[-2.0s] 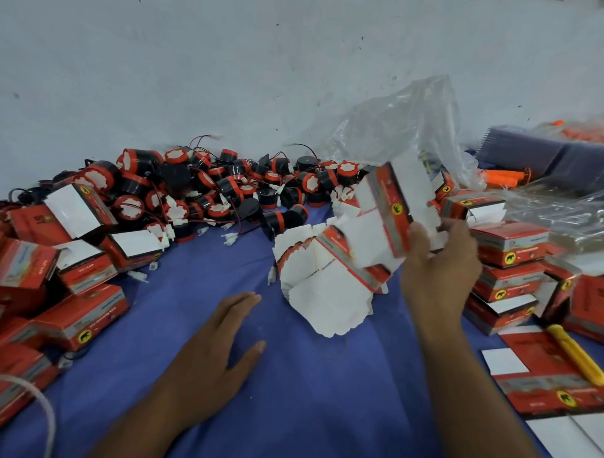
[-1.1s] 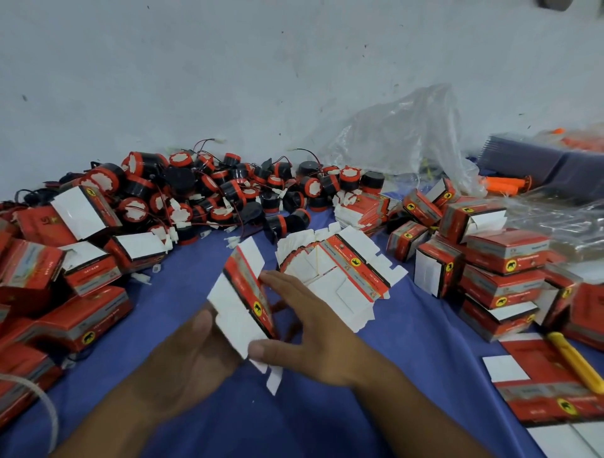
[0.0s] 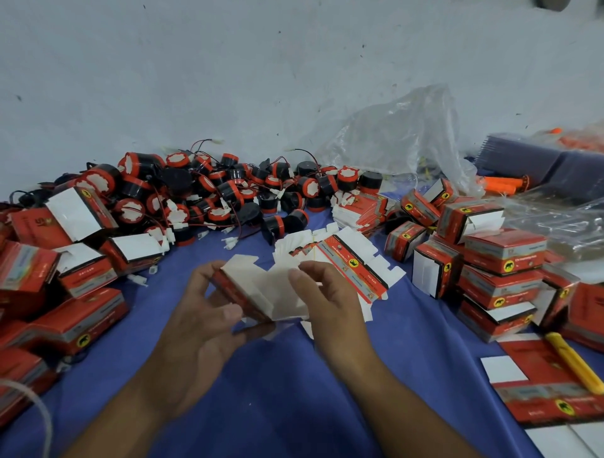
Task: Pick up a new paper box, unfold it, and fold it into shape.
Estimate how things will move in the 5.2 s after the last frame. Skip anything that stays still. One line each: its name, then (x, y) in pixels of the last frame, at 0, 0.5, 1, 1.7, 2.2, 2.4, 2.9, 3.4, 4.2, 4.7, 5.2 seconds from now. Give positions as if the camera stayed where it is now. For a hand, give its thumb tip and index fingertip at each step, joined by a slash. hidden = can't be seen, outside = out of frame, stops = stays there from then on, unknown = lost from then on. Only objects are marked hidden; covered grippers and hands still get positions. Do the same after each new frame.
red and white paper box: (262, 291) (278, 300) (260, 285) (278, 308) (260, 311) (261, 306) (266, 327) (263, 316) (254, 322) (254, 323) (259, 320)
left hand: (245, 301)/(243, 273) (246, 290)/(237, 305) (247, 294)/(239, 251) (284, 321)/(281, 269) (251, 307)/(258, 277) (256, 312)/(252, 286) (291, 366)/(271, 322) (290, 351)/(269, 279) (278, 352)/(261, 287) (275, 353)/(257, 287) (275, 351)/(260, 281)
right hand: (292, 275)/(289, 269) (324, 263)/(295, 271) (289, 268)/(280, 243) (278, 296)/(276, 270) (284, 279)/(254, 284) (278, 286)/(260, 268) (267, 291)/(257, 280) (263, 298)/(258, 266) (264, 306)/(259, 270) (263, 304)/(254, 282) (273, 289)/(256, 267)

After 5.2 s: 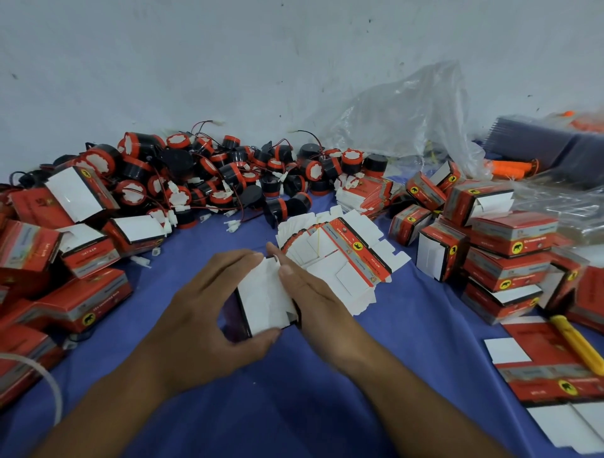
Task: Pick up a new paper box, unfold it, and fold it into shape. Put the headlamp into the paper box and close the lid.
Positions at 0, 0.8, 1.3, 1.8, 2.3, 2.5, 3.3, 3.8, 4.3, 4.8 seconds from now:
red and white paper box: (262, 299) (249, 278) (264, 291) (257, 303) (252, 321) (247, 320) (231, 288) (228, 281) (264, 275) (253, 274)
red and white paper box: (351, 254) (351, 254) (351, 254) (351, 254) (351, 254) (351, 254) (371, 234) (365, 231) stops
red and black headlamp: (277, 211) (277, 211) (277, 211) (277, 211) (277, 211) (277, 211) (277, 211) (270, 206) (248, 196) (242, 238)
stack of flat box blanks: (336, 259) (336, 259) (336, 259) (336, 259) (336, 259) (336, 259) (356, 238) (360, 230) stops
left hand: (279, 329)/(264, 261) (283, 313)/(241, 238) (245, 292)/(242, 283) (247, 318)/(248, 291) (236, 336)/(244, 301) (233, 334)/(244, 285) (217, 323)/(217, 290) (223, 297)/(211, 274) (245, 294)/(236, 269) (247, 292)/(240, 257)
right hand: (276, 268)/(259, 247) (270, 296)/(266, 249) (275, 277)/(294, 279) (279, 287)/(289, 293) (273, 308)/(263, 268) (271, 315)/(264, 278) (294, 280)/(293, 260) (262, 215)/(280, 201) (254, 231)/(245, 198) (258, 264)/(247, 248)

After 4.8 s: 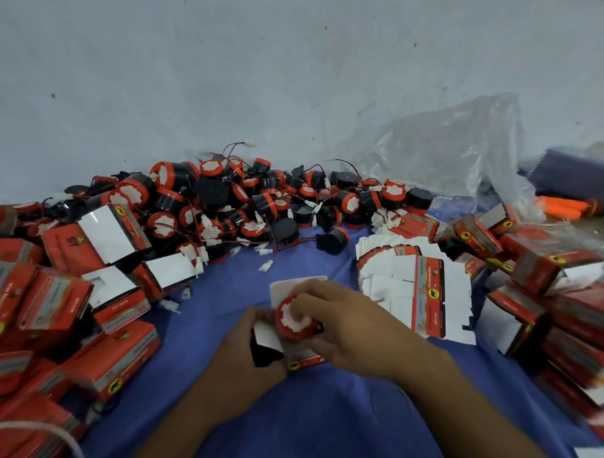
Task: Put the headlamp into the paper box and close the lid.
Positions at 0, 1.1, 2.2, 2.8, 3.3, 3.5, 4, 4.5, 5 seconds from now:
red and white paper box: (294, 338) (305, 333) (304, 338) (304, 334) (300, 321) (294, 323) (296, 332) (293, 334) (291, 334)
red and black headlamp: (297, 318) (303, 335) (300, 344) (300, 339) (300, 339) hidden hidden hidden hidden
left hand: (288, 359)/(280, 316) (296, 353)/(292, 332) (307, 357)/(289, 338) (306, 360)/(266, 313) (290, 334)/(287, 304) (287, 326)/(291, 313) (273, 327)/(286, 309) (276, 328)/(284, 305) (270, 328)/(281, 316)
right hand: (305, 335)/(293, 313) (331, 293)/(329, 300) (331, 316)/(328, 319) (319, 324)/(314, 297) (311, 309)/(325, 295) (301, 317)/(297, 312) (302, 327)/(292, 303) (301, 325)/(291, 305) (299, 327)/(289, 309)

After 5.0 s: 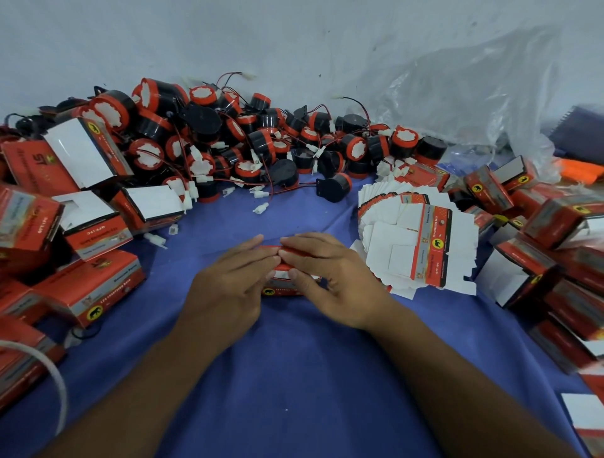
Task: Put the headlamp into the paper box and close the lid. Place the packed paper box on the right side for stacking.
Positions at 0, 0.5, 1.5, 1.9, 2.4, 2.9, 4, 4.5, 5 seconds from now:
left hand: (263, 266)/(275, 255) (245, 273)/(270, 254) (276, 272)/(283, 264) (276, 272)/(283, 263) (276, 282)/(275, 256) (281, 282)/(282, 269) (276, 281)/(282, 248) (274, 278)/(286, 252) (274, 274)/(277, 246)
right hand: (294, 267)/(284, 249) (293, 265)/(285, 244) (281, 267)/(289, 261) (288, 267)/(289, 269) (294, 262)/(296, 263) (285, 267)/(294, 274) (302, 269)/(290, 254) (296, 270)/(294, 262) (295, 277)/(291, 270)

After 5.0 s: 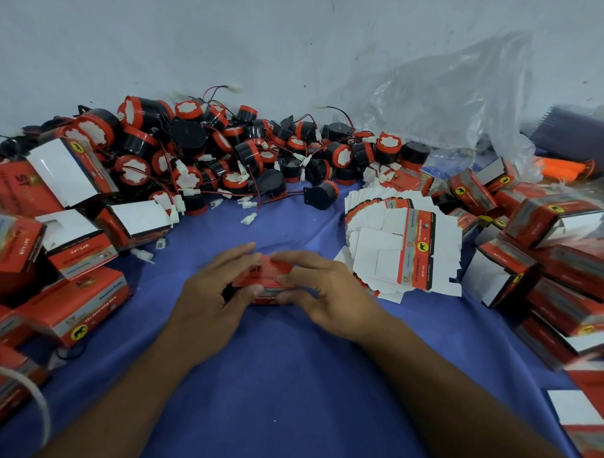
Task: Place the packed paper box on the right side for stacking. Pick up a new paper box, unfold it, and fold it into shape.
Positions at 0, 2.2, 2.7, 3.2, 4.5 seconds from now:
red and white paper box: (413, 248) (252, 265) (239, 272) (254, 270) (269, 246)
left hand: (261, 285)/(263, 256) (266, 294)/(275, 253) unknown
right hand: (283, 287)/(279, 280) (246, 293)/(261, 223) (238, 311)/(245, 247) (248, 317)/(251, 229) (294, 251)/(285, 221)

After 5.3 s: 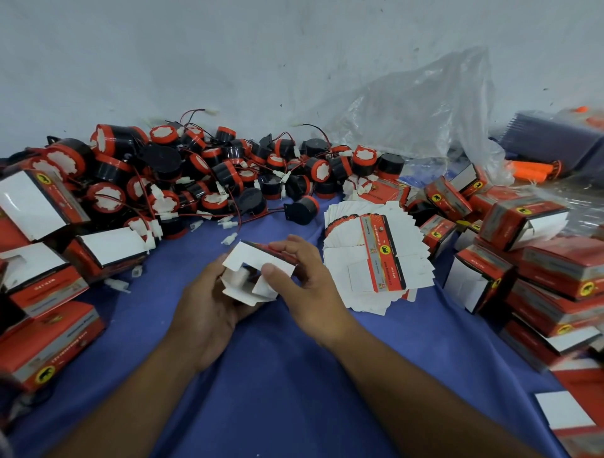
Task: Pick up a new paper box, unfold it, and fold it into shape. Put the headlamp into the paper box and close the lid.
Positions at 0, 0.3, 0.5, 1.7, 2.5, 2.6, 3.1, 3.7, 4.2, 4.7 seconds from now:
red and white paper box: (257, 272) (264, 273) (281, 278) (252, 282) (251, 287) (250, 282) (262, 270) (264, 271) (259, 267) (264, 271)
red and black headlamp: (303, 210) (303, 210) (303, 210) (303, 210) (303, 210) (303, 210) (303, 210) (303, 210) (291, 214) (278, 222)
left hand: (230, 257)/(257, 254) (247, 261)/(246, 244) (281, 289)/(268, 236) (266, 302)/(245, 243) (271, 303)/(247, 252) (266, 297)/(244, 246) (263, 300)/(251, 266) (255, 289)/(246, 280) (262, 292)/(237, 260) (263, 287)/(246, 262)
right hand: (264, 263)/(264, 243) (268, 259)/(278, 238) (285, 248)/(279, 240) (247, 269)/(247, 244) (256, 264)/(258, 230) (258, 268)/(251, 234) (275, 301)/(257, 248) (266, 262)/(287, 256) (284, 211)/(299, 195) (263, 249)/(274, 208)

